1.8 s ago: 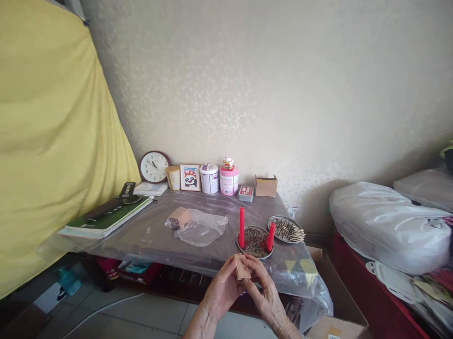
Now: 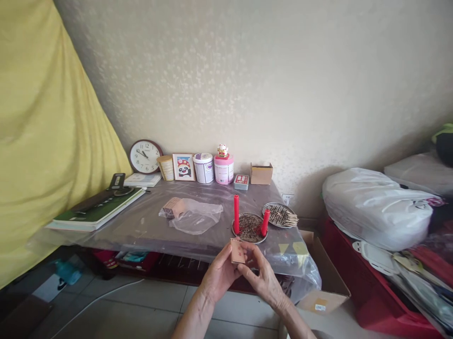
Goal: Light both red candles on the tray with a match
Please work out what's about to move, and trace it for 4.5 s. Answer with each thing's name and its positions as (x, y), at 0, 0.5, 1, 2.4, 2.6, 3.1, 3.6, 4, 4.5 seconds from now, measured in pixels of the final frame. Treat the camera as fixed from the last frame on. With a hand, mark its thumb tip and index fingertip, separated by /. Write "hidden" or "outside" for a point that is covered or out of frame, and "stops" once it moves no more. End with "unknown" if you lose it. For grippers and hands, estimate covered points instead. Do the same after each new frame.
small tan matchbox: (239, 251) (241, 262) (240, 263) (237, 269) (237, 270) (237, 274) (235, 265) (240, 266) (235, 262)
wooden matchstick: hidden hidden hidden hidden hidden hidden (245, 256) (248, 257) (260, 248)
left hand: (231, 245)/(240, 239) (238, 251)/(249, 250) (238, 251)/(249, 255) (242, 261)/(246, 266) (242, 262)/(248, 267) (242, 268)/(248, 272) (238, 259)/(246, 254) (243, 260)/(248, 252) (238, 255)/(239, 245)
right hand: (241, 264)/(241, 247) (252, 249)/(250, 256) (251, 251)/(250, 255) (248, 261)/(243, 261) (247, 263)/(243, 264) (247, 266)/(245, 269) (251, 255)/(249, 257) (251, 253)/(252, 259) (263, 246)/(261, 247)

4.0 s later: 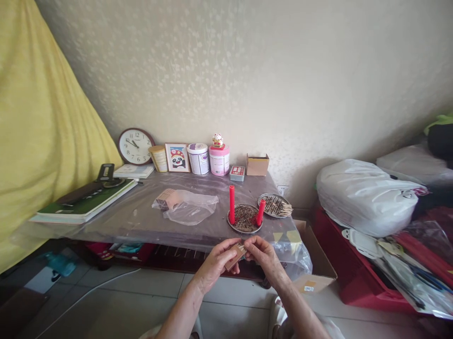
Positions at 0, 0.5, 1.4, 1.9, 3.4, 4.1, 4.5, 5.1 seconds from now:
small tan matchbox: (235, 255) (230, 251) (231, 250) (231, 251) (234, 240) stops
wooden matchstick: (243, 246) (255, 238) hidden hidden (247, 235) (251, 232) (252, 233) (246, 239)
left hand: (238, 249)/(243, 241) (233, 244)/(235, 235) (233, 242)/(231, 238) (233, 243)/(229, 241) (234, 245)/(236, 234) stops
right hand: (246, 243)/(246, 248) (258, 235)/(256, 236) (235, 261)/(237, 238) (236, 261)/(237, 239) (252, 243)/(251, 232) (264, 232)/(261, 228) (262, 234)/(257, 231) (251, 245)/(248, 238)

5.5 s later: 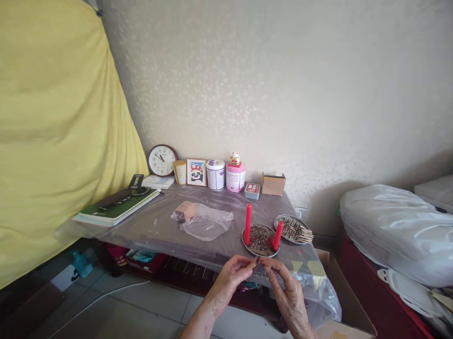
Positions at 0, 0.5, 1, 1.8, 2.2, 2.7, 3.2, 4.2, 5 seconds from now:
small tan matchbox: (252, 264) (251, 263) (251, 265) (253, 266) (256, 270) (250, 263) (236, 253) stops
wooden matchstick: (261, 263) (260, 259) (261, 262) (266, 263) (267, 262) (277, 260) (294, 259) (298, 257) (306, 230)
left hand: (251, 269)/(253, 266) (249, 266)/(252, 264) (249, 266)/(252, 264) (251, 266)/(254, 266) (250, 267)/(255, 265) (245, 262)/(248, 261) (233, 253)/(236, 250) stops
right hand: (268, 271)/(264, 264) (266, 271)/(262, 266) (271, 272)/(266, 265) (278, 273)/(273, 267) (278, 267)/(273, 264) (287, 267)/(282, 264) (304, 264)/(297, 264) (310, 261)/(305, 262) (321, 235)/(321, 238)

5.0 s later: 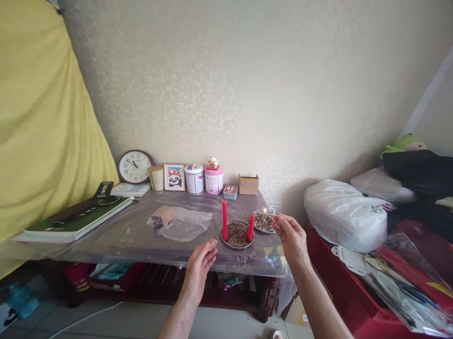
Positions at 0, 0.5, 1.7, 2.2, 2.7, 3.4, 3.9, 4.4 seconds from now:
wooden matchstick: (270, 215) (267, 203) (267, 211) (267, 211) (266, 212) (263, 213) stops
right hand: (279, 217)/(280, 219) (275, 208)/(276, 208) (273, 215)/(274, 216) (273, 215)/(273, 217) (272, 215)/(271, 218) (269, 216)/(268, 218) stops

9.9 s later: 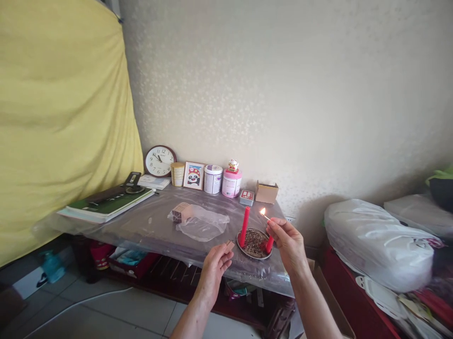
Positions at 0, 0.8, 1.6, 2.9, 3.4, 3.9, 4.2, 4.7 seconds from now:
small tan matchbox: (229, 246) (228, 245) (229, 245) (229, 246) (231, 248) (232, 250) (233, 250) (244, 268)
wooden matchstick: (267, 218) (254, 209) (254, 208) (270, 202) (293, 228) (283, 225) hidden hidden
left hand: (225, 246)/(227, 249) (223, 244)/(227, 245) (224, 244)/(227, 247) (223, 245)/(226, 250) (227, 247)/(229, 248) (228, 247)/(230, 249) (229, 249)/(230, 250) (242, 264)/(244, 267)
right hand: (271, 223)/(271, 221) (257, 211)/(256, 214) (257, 210)/(255, 212) (277, 203)/(275, 209) (300, 230)/(297, 232) (287, 226)/(285, 226) (298, 226)/(295, 226) (264, 276)/(259, 280)

